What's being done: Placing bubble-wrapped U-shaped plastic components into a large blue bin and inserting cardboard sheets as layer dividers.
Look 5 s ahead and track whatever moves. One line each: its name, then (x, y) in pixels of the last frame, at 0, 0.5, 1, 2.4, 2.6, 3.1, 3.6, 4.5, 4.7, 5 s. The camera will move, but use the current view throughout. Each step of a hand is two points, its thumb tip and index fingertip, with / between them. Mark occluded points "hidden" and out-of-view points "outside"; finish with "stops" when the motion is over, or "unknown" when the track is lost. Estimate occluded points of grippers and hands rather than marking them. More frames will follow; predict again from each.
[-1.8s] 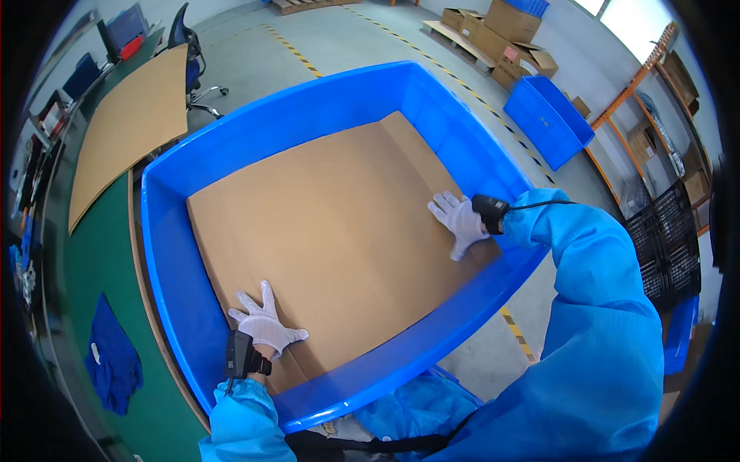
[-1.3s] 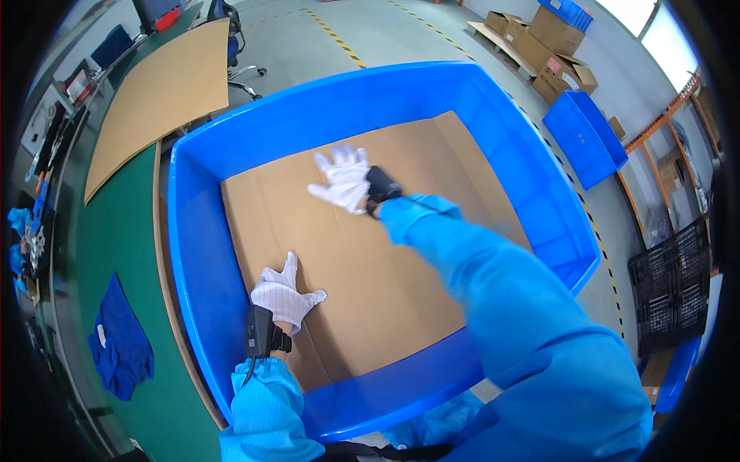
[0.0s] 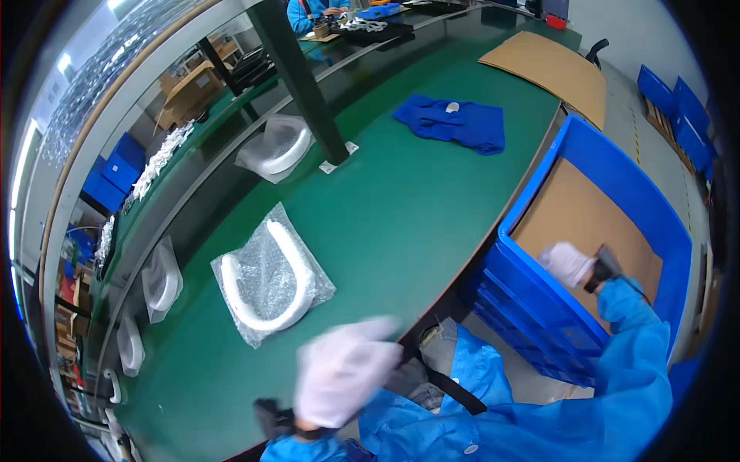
bubble-wrapped white U-shaped component: (272, 277) (269, 286) (271, 325) (277, 341) (295, 334) (293, 317) (503, 216) (562, 217) (562, 205) (561, 202)
bubble-wrapped white U-shaped component: (276, 148) (272, 144) (236, 172) (238, 312) (255, 295) (265, 283) (531, 143) (576, 197) (571, 191) (571, 187)
left hand: (384, 347)/(390, 337) (279, 336)/(232, 324) (253, 353)/(232, 317) (254, 350)/(246, 362) (256, 340)/(252, 336) (249, 318)/(252, 311) (459, 167)/(455, 163) (573, 207)/(569, 181) (554, 260)/(570, 230) (557, 236)/(569, 210)
right hand: (540, 265)/(548, 267) (270, 148)/(292, 149) (278, 171)/(281, 172) (262, 299)/(293, 282) (275, 286)/(293, 286) (282, 279)/(292, 277) (559, 177)/(549, 170) (578, 222)/(574, 230) (573, 213)/(567, 220) (574, 213)/(573, 219)

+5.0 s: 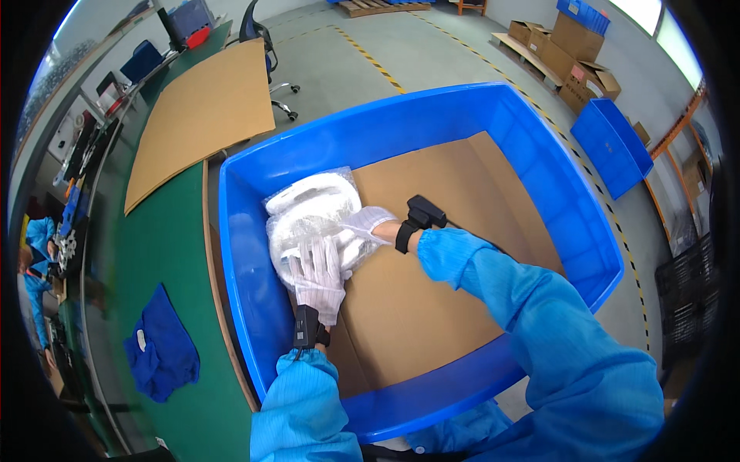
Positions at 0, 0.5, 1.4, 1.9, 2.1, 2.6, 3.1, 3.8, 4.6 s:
bubble-wrapped white U-shaped component: (317, 239) (306, 239) (310, 263) stops
bubble-wrapped white U-shaped component: (312, 209) (304, 215) (299, 237) stops
bubble-wrapped white U-shaped component: outside outside outside outside (154, 455) outside outside outside outside
left hand: (348, 276)/(330, 243) (320, 270)/(295, 251) unknown
right hand: (340, 231)/(349, 226) (326, 284)/(310, 250) outside outside/(166, 459) outside/(153, 459) outside outside outside outside

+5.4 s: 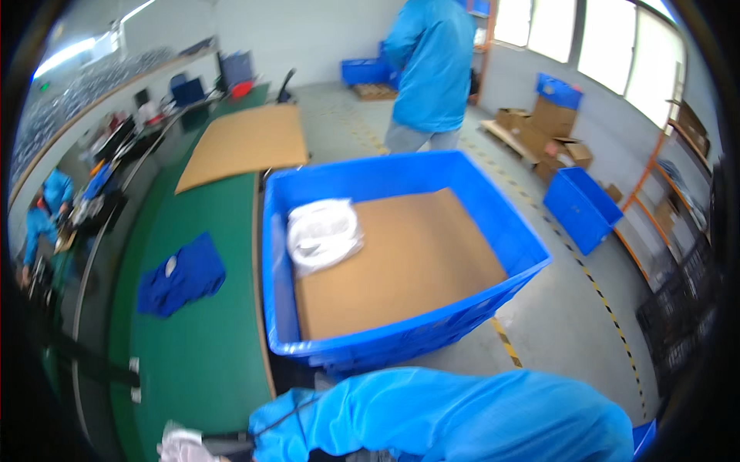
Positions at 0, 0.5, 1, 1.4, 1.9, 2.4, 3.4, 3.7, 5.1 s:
bubble-wrapped white U-shaped component: outside outside outside outside (218, 454) (342, 240) (340, 295) (342, 293) (340, 278)
bubble-wrapped white U-shaped component: outside outside outside outside outside (333, 271) (337, 314) (340, 312) (336, 298)
right hand: outside (210, 436)/(187, 400) (195, 435)/(190, 426) (175, 450)/(187, 435) (195, 446)/(191, 434) (348, 213)/(337, 207) (342, 276)/(358, 263) (335, 299)/(338, 266) (336, 314)/(321, 296)

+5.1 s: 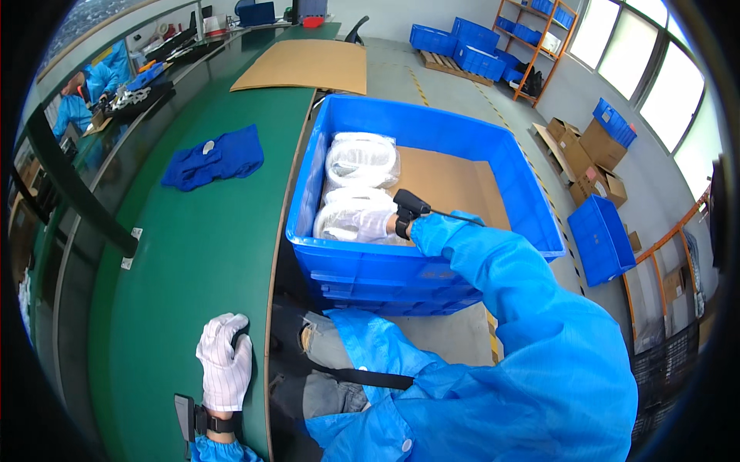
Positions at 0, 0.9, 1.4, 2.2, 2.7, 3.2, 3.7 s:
left hand: (239, 344)/(241, 329) (230, 347)/(234, 334) (217, 345)/(217, 338) (209, 333)/(211, 327) (204, 319)/(209, 313) unknown
right hand: (345, 240)/(335, 220) (335, 277)/(335, 264) (339, 251)/(324, 250) (331, 227)/(340, 230) (328, 240)/(326, 224) (197, 347)/(187, 329) (97, 387)/(85, 372)

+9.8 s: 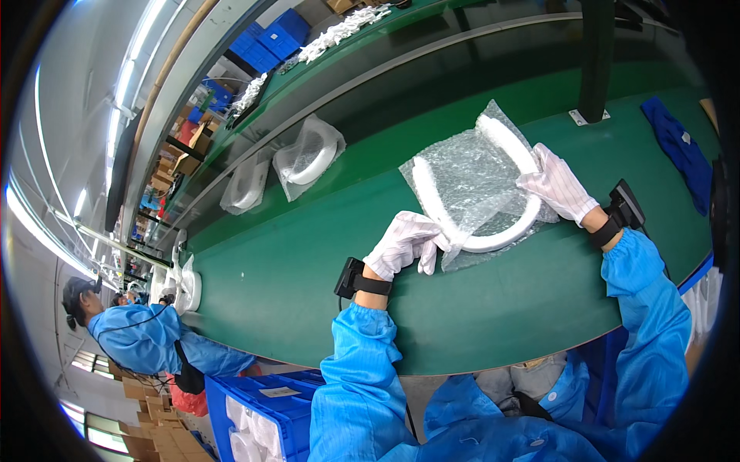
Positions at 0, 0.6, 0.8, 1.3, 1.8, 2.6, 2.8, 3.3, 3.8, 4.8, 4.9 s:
bubble-wrapped white U-shaped component: (476, 188) (475, 188) (473, 189) (449, 177) (461, 176) (473, 182) (491, 194) (527, 251) (518, 243) (509, 240) (509, 240)
bubble-wrapped white U-shaped component: (309, 157) (309, 157) (309, 157) (309, 157) (309, 157) (372, 127) (352, 147) (459, 288) (492, 276) (481, 262) (477, 261)
left hand: (436, 228)/(443, 246) (438, 229)/(446, 246) (436, 230)/(445, 247) (374, 216)/(384, 213) (380, 218)/(385, 215) (352, 142)/(352, 148) (327, 168)/(324, 167) (421, 232)/(435, 218) (440, 219)/(428, 191) (430, 285)/(426, 272) (432, 278)/(433, 264)
right hand: (520, 183)/(538, 169) (520, 184)/(540, 169) (521, 183)/(538, 167) (474, 181)/(485, 158) (495, 182)/(504, 172) (509, 183)/(522, 164) (527, 181)/(529, 165) (554, 207)/(543, 185) (539, 216)/(547, 204) (507, 233)/(526, 210) (511, 245)/(516, 217)

